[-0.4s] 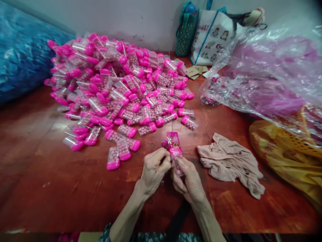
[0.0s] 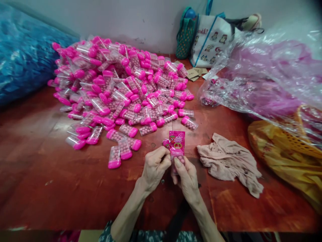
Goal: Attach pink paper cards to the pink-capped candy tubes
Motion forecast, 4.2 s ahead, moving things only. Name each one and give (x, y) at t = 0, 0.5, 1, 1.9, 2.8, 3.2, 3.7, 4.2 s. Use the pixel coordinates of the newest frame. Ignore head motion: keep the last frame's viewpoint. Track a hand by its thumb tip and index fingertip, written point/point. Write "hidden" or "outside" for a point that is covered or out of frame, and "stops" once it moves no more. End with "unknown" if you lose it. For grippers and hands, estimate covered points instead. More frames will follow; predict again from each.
pink-capped candy tube: (177, 161) (173, 162) (172, 161) (168, 159) (169, 158) (174, 154) (177, 158) (176, 156)
pink printed card: (177, 141) (172, 144) (171, 142) (170, 139) (173, 139) (185, 141) (196, 147) (197, 151)
left hand: (169, 156)/(171, 162) (169, 151)/(169, 151) (172, 151)/(171, 149) (172, 149)/(172, 150) (173, 151)/(174, 152) (177, 156)/(177, 156) (183, 163)/(184, 160) (182, 162)/(183, 160)
right hand: (176, 159)/(175, 169) (170, 162)/(169, 170) (176, 160)/(173, 164) (175, 155)/(172, 151) (181, 156)/(175, 162) (178, 150)/(174, 146) (183, 150)/(183, 151) (180, 155)/(178, 150)

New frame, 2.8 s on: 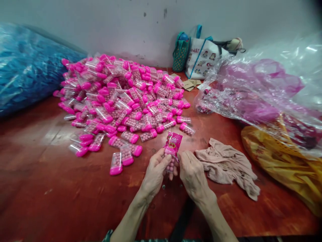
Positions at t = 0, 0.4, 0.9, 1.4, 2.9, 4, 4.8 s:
pink-capped candy tube: (170, 162) (174, 158) (177, 161) (176, 159) (176, 164) (175, 158) (175, 159)
pink printed card: (173, 143) (184, 145) (194, 151) (195, 154) (198, 162) (191, 151) (179, 146)
left hand: (173, 154)/(174, 156) (177, 160)/(177, 159) (183, 166)/(184, 163) (182, 165)/(182, 163) (187, 167)/(185, 166) (177, 161)/(180, 151) (181, 162)/(178, 151)
right hand: (181, 159)/(176, 166) (178, 154)/(174, 150) (183, 154)/(182, 154) (180, 158)/(178, 154) (180, 156)/(182, 149) (178, 159)/(178, 152) (186, 164)/(180, 151)

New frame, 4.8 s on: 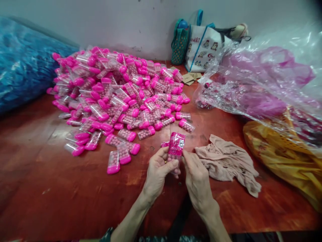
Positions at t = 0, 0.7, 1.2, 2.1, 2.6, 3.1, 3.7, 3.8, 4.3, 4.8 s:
pink-capped candy tube: (173, 157) (174, 157) (174, 159) (174, 160) (172, 159) (176, 159) (178, 160) stops
left hand: (179, 161)/(176, 150) (179, 160)/(177, 151) (179, 161)/(178, 155) (178, 162)/(178, 158) (176, 159)/(176, 154) (180, 164)/(180, 152) (182, 164)/(180, 152) (182, 163)/(179, 151) (180, 162)/(180, 153) (179, 163)/(179, 156)
right hand: (184, 163)/(178, 149) (182, 160)/(178, 163) (180, 161)/(178, 166) (182, 162)/(179, 167) (182, 167)/(175, 168) (185, 163)/(181, 158) (190, 162)/(182, 158) (189, 162)/(182, 157) (185, 161)/(181, 164) (184, 163)/(183, 163)

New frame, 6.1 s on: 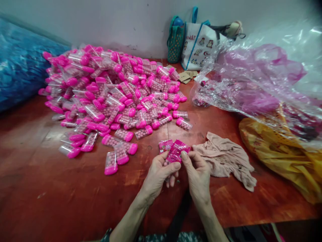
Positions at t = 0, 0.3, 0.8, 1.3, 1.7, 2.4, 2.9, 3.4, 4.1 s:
pink-capped candy tube: (172, 161) (172, 163) (172, 165) (172, 170) (174, 170) (170, 165) (169, 166) (172, 159) (169, 158)
pink printed card: (179, 151) (179, 153) (180, 156) (181, 158) (183, 158) (176, 148) (162, 143) (160, 142) (159, 141)
left hand: (179, 162)/(179, 160) (183, 168)/(181, 165) (183, 171)/(180, 170) (181, 171)/(182, 168) (182, 171)/(180, 172) (172, 151)/(176, 165) (164, 149)/(173, 153) (167, 149)/(177, 148) (164, 149)/(170, 148)
right hand: (185, 155)/(184, 160) (185, 155)/(186, 163) (187, 155)/(187, 164) (190, 152)/(190, 153) (191, 155)/(191, 159) (197, 152)/(197, 148) (174, 161)/(170, 174) (172, 161)/(167, 166) (167, 163)/(163, 165)

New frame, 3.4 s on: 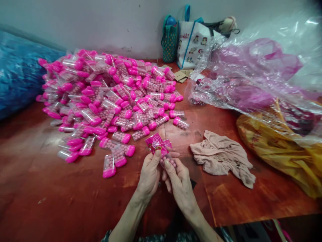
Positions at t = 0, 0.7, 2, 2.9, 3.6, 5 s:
pink-capped candy tube: (168, 160) (165, 158) (174, 168) (177, 170) (170, 167) (176, 169)
pink printed card: (155, 143) (154, 142) (182, 148) (190, 156) (180, 151) (179, 148)
left hand: (162, 150)/(173, 148) (159, 150)/(166, 149) (178, 165)/(178, 175) (185, 181)/(184, 177) (180, 175)/(176, 174) (169, 163)/(172, 166)
right hand: (168, 162)/(163, 166) (163, 164)/(159, 166) (181, 155)/(176, 161) (174, 160)/(174, 165) (177, 163)/(172, 157) (180, 159)/(177, 159)

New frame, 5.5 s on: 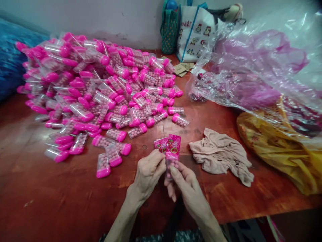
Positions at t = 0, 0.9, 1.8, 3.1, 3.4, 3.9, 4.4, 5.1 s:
pink-capped candy tube: (172, 165) (173, 165) (168, 164) (177, 163) (178, 165) (181, 168) (180, 167) (178, 169)
pink printed card: (174, 145) (171, 144) (163, 143) (187, 145) (193, 150) (199, 156) (193, 158) (195, 160)
right hand: (173, 168)/(168, 175) (175, 166)/(169, 171) (172, 164)/(166, 166) (185, 156)/(180, 153) (181, 158)/(180, 160) (183, 159)/(181, 159) (176, 161)/(174, 162) (176, 161)/(173, 154)

